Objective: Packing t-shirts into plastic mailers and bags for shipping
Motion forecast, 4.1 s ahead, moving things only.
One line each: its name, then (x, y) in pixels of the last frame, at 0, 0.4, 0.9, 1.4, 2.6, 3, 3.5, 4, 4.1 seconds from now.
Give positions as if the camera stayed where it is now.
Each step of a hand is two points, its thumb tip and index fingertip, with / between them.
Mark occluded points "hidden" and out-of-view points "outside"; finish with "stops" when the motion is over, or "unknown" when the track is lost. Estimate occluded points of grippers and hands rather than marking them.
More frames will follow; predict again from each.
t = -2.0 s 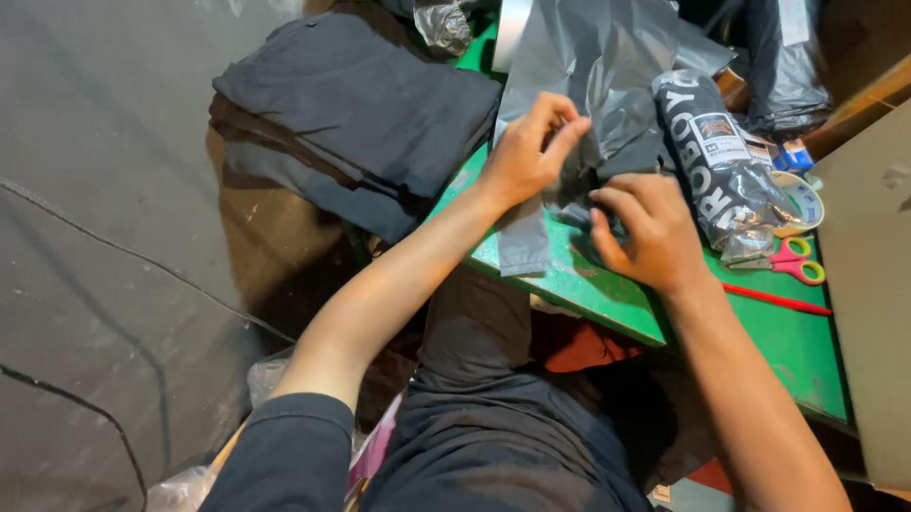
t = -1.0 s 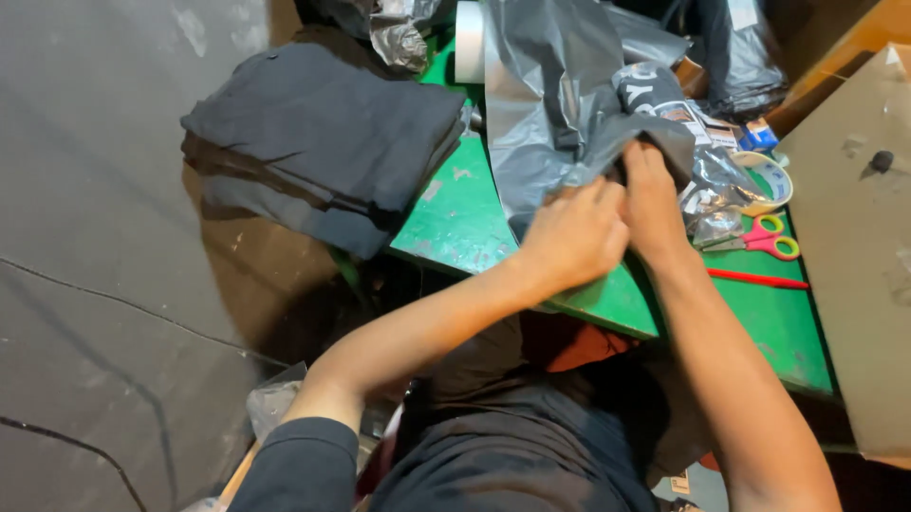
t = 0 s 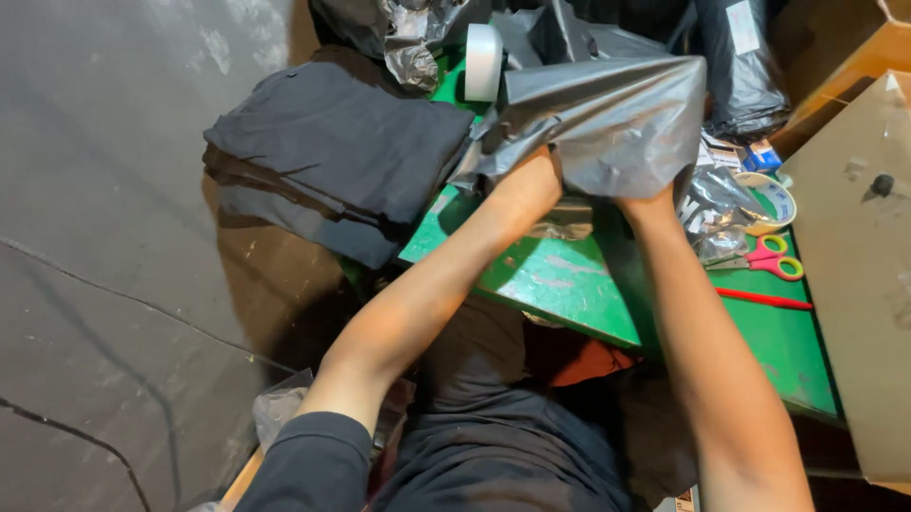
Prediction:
dark grey plastic bag: (591, 117) (589, 108) (598, 105) (598, 126) (608, 117) (644, 130) (640, 130) (658, 91) (650, 86)
rolled black t-shirt in clear printed wrapper: (709, 199) (709, 199) (709, 199) (709, 199) (665, 214) (702, 175) (651, 160) (615, 127) (620, 124)
left hand: (581, 169)/(575, 153) (558, 150)/(550, 126) (567, 140)/(525, 161) (581, 194)/(582, 172) (516, 104)/(514, 96) (588, 118)/(584, 97) (538, 134)/(519, 87) (488, 37)/(493, 61) (472, 27)/(482, 52)
right hand: (568, 154)/(590, 151) (598, 184)/(619, 185) (688, 93)/(660, 107) (798, 185)/(795, 201) (710, 246)/(702, 210) (706, 171)/(762, 148) (724, 155)/(814, 105) (851, 97)/(828, 80) (859, 107)/(827, 85)

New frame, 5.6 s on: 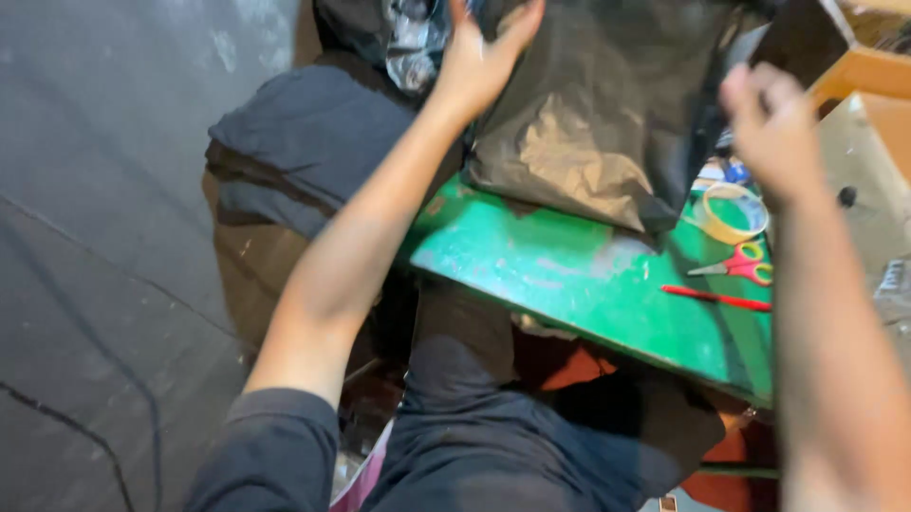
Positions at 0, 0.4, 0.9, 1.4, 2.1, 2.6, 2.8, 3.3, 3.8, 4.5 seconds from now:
dark grey plastic bag: (598, 107) (593, 108) (591, 111) (582, 130) (582, 138) (613, 117) (609, 137) (597, 135) (598, 134) (608, 127)
right hand: (738, 70)/(731, 86) (640, 157)/(648, 156) (674, 125)/(675, 130) (661, 201)/(665, 202) (666, 171)/(662, 201) (766, 115)/(758, 136) (753, 116)/(749, 133) (689, 192)/(695, 200) (700, 186)/(706, 196) (704, 195)/(702, 191)

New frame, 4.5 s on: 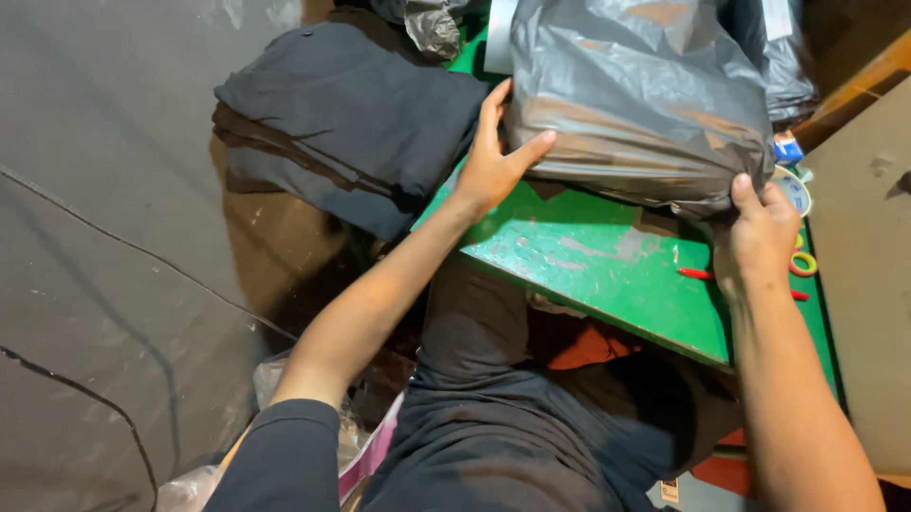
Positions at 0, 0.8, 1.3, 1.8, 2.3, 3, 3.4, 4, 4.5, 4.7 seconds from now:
dark grey plastic bag: (638, 102) (651, 95) (638, 102) (673, 120) (661, 137) (644, 150) (636, 148) (647, 156) (641, 145) (626, 140)
left hand: (546, 137)/(510, 87) (714, 123)/(626, 73) (682, 125)/(605, 86) (570, 95)/(568, 96) (587, 140)/(572, 142) (675, 208)/(653, 174) (670, 233)/(638, 171) (666, 88)/(631, 107) (572, 157)/(531, 119) (568, 224)/(526, 142)
right hand: (735, 179)/(734, 175) (688, 187)/(679, 178) (691, 192)/(691, 173) (773, 176)/(790, 175) (751, 173)/(758, 158) (714, 170)/(715, 154) (724, 170)/(722, 154) (783, 181)/(790, 180) (700, 207)/(712, 180) (630, 226)/(660, 169)

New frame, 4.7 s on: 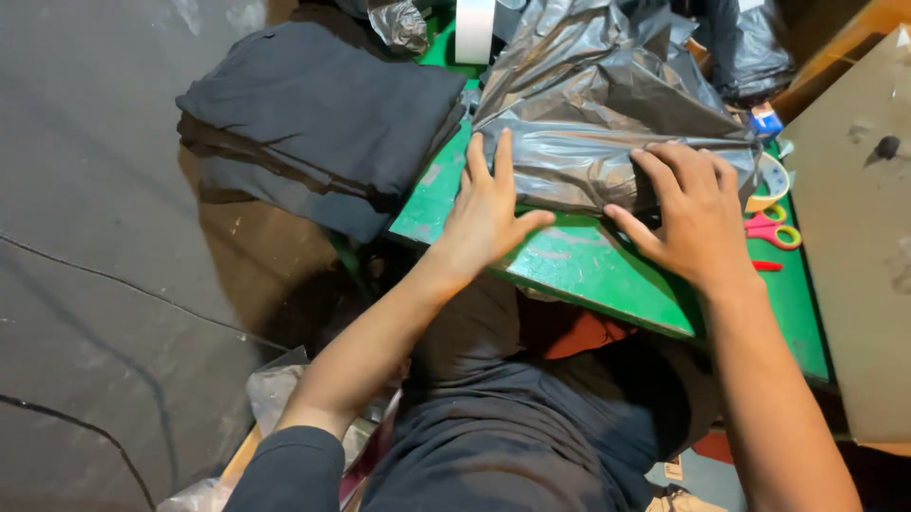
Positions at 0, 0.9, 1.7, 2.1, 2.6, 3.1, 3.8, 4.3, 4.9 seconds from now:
dark grey plastic bag: (605, 121) (623, 118) (628, 131) (625, 136) (614, 139) (610, 133) (594, 142) (584, 151) (584, 144)
left hand: (552, 211)/(505, 129) (555, 138)/(564, 97) (555, 184)/(544, 131) (548, 171)/(534, 123) (538, 136)/(498, 155) (595, 189)/(585, 141) (570, 63)/(543, 51) (600, 86)/(605, 67) (575, 216)/(582, 152)
right hand: (614, 209)/(641, 149) (646, 226)/(683, 143) (673, 223)/(701, 181) (692, 209)/(711, 179) (711, 173)/(736, 200) (650, 214)/(677, 161) (634, 224)/(645, 161) (645, 228)/(645, 169) (631, 225)/(641, 165)

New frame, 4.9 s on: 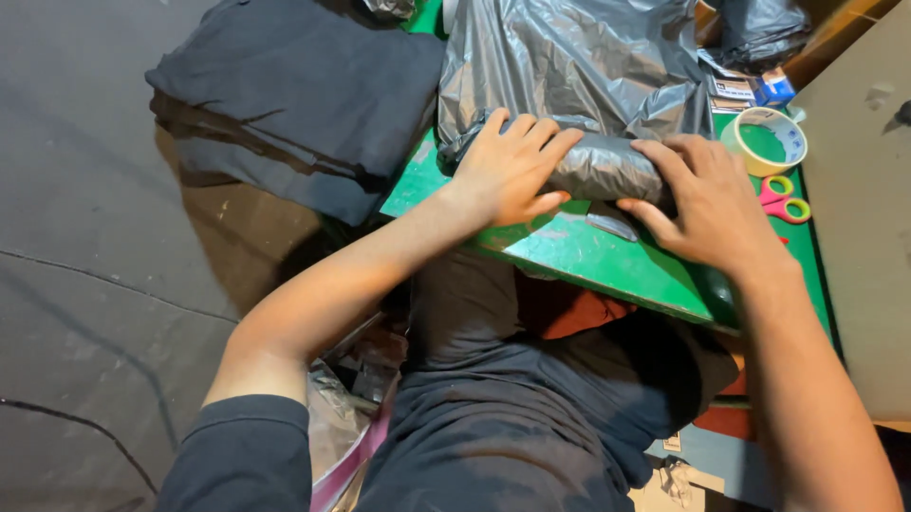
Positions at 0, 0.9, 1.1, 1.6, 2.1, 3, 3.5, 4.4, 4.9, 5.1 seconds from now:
dark grey plastic bag: (576, 121) (585, 130) (577, 128) (577, 127) (565, 128) (574, 120) (578, 40) (555, 78) (590, 104) (607, 123)
left hand: (568, 197)/(575, 130) (552, 99)/(518, 118) (561, 113)/(542, 116) (533, 184)/(535, 113) (534, 178)/(525, 124) (555, 127)/(526, 105) (580, 97)/(564, 87) outside (571, 30)/(598, 57) (577, 69)/(606, 97)
right hand: (626, 206)/(636, 142) (616, 113)/(645, 159) (616, 111)/(632, 113) (616, 192)/(624, 123) (575, 178)/(594, 121) (572, 158)/(605, 92) (608, 88)/(650, 48) (598, 163)/(596, 116) (602, 149)/(625, 76) (637, 115)/(632, 96)

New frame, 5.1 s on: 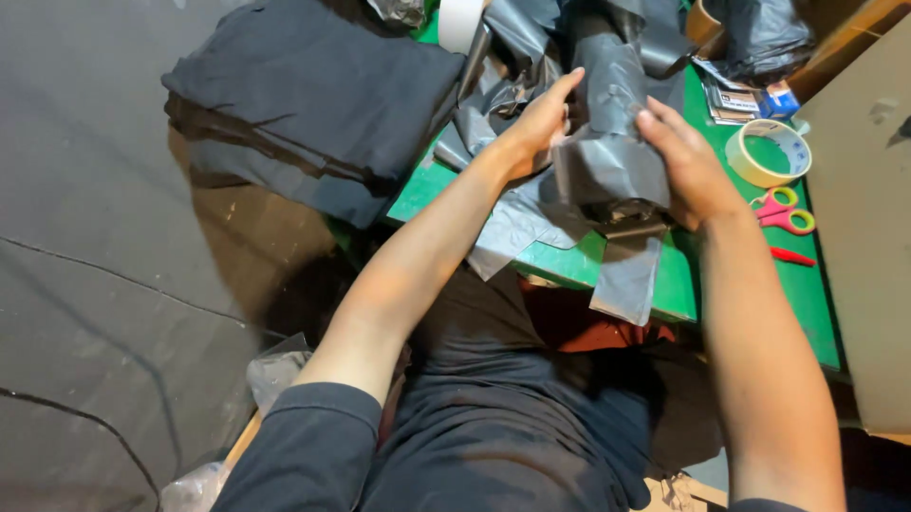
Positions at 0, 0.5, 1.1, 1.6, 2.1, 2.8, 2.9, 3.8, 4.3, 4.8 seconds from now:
dark grey plastic bag: (612, 128) (637, 132) (619, 132) (605, 137) (586, 132) (583, 126) stops
left hand: (582, 74)/(610, 102) (582, 81)/(591, 84) (583, 87)/(588, 61) (583, 101)/(593, 80) (576, 100)/(588, 80) (579, 87)/(550, 29) (581, 86)/(532, 20) (577, 89)/(567, 43) (574, 90)/(565, 54) (574, 90)/(576, 71)
right hand: (642, 119)/(636, 102) (706, 107)/(653, 100) (732, 122)/(751, 96) (909, 53)/(862, 20) (628, 102)/(641, 76) (616, 119)/(664, 59) (617, 116)/(669, 54) (617, 119)/(631, 94) (617, 122)/(638, 85) (615, 124)/(636, 89)

